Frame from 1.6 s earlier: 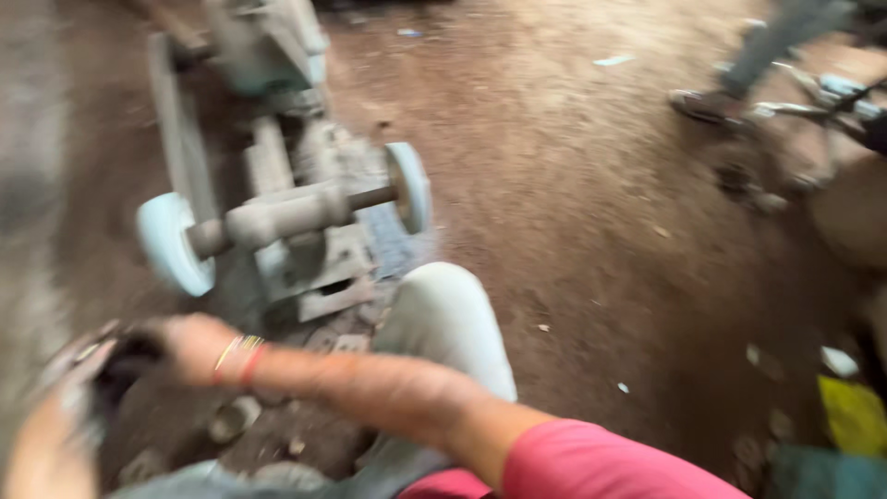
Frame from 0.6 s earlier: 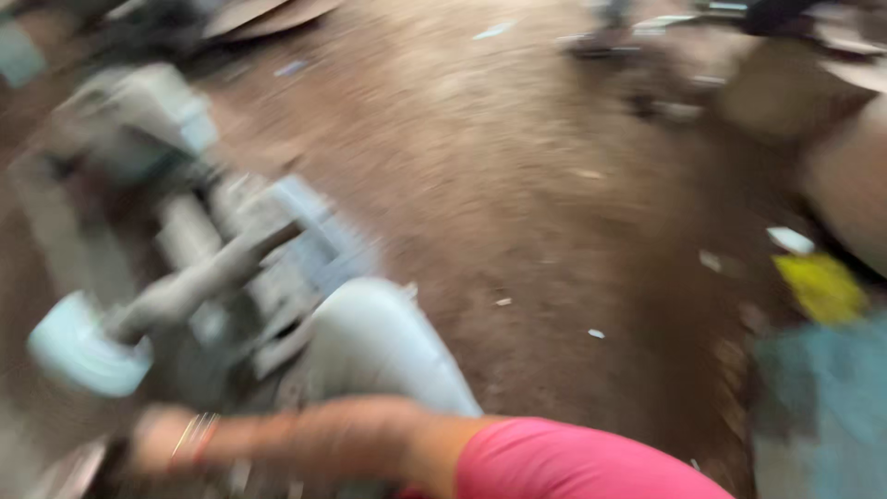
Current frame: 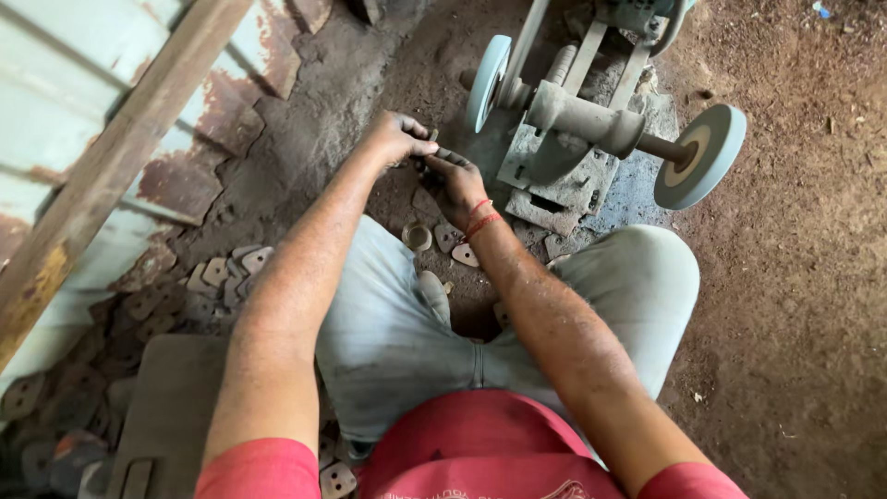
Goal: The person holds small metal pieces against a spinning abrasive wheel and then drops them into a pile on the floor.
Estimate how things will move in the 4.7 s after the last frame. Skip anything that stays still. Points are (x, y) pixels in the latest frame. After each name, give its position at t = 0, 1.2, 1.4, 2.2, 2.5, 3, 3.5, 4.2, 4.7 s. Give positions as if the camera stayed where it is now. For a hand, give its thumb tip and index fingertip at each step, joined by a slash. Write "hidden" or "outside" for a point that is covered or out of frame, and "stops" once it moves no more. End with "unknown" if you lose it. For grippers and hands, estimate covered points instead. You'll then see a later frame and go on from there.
small flat metal plate: (432, 139) (434, 149) (439, 145) (441, 157) (443, 156) (443, 148) (452, 150) hidden hidden
left hand: (435, 146)/(428, 137) (437, 155)/(433, 147) (438, 149)/(431, 141) (438, 166)/(438, 160) (438, 164)/(444, 162) (439, 157)/(437, 151) (431, 163)/(441, 146) (438, 165)/(443, 161) (441, 163)/(445, 161)
right hand: (433, 156)/(425, 148) (438, 162)/(434, 158) (438, 156)/(434, 152) (441, 170)/(437, 166) (440, 169)/(443, 167) (443, 163)/(439, 159) (453, 163)/(449, 162) (455, 231)/(460, 230) (458, 220)/(457, 222)

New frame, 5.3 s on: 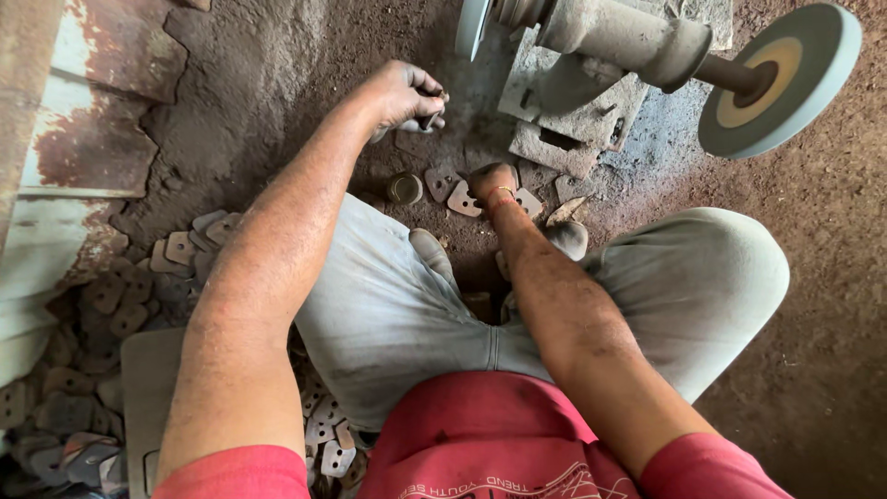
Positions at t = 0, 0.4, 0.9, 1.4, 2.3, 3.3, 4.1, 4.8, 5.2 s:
small flat metal plate: (439, 100) (439, 103) (459, 84) (461, 79) (461, 72) (461, 70) (463, 69) stops
left hand: (441, 103)/(443, 98) (442, 109)/(441, 106) (460, 95)/(456, 85) (459, 79)/(465, 85) (460, 81)/(459, 79) (458, 76)/(458, 78) stops
right hand: (467, 174)/(472, 184) (465, 166)/(468, 164) (466, 106)/(456, 98) (459, 103)/(454, 90) (462, 96)/(456, 89) (459, 95)/(454, 88) (461, 94)/(455, 89) stops

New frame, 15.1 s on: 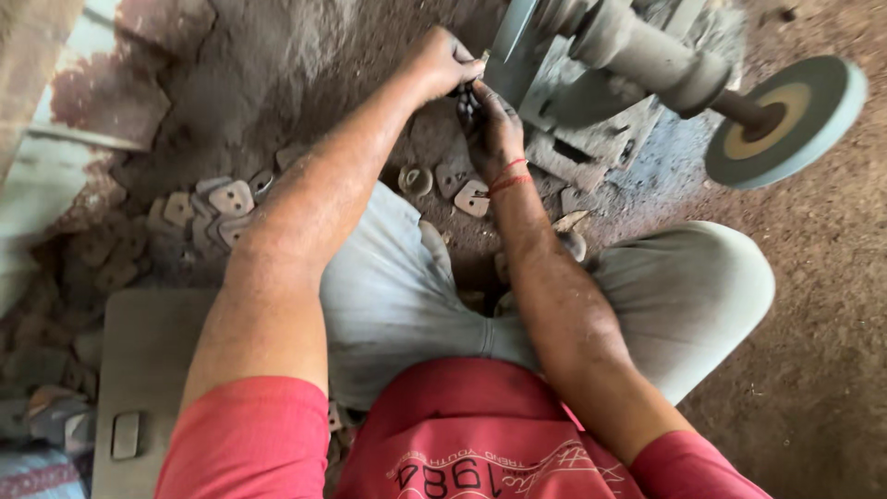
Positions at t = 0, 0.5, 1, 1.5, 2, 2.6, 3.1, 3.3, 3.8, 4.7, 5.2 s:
small flat metal plate: (482, 61) hidden hidden hidden (476, 84) (499, 67) stops
left hand: (480, 69)/(464, 77) (471, 83)/(437, 91) (441, 91)/(425, 99) (447, 91)/(428, 101) (474, 93)/(470, 90) (490, 80)/(490, 81) stops
right hand: (481, 92)/(476, 89) (425, 197)/(433, 193) (404, 211)/(403, 212) (431, 172)/(435, 171) (469, 104)/(462, 100) (497, 92)/(492, 85) stops

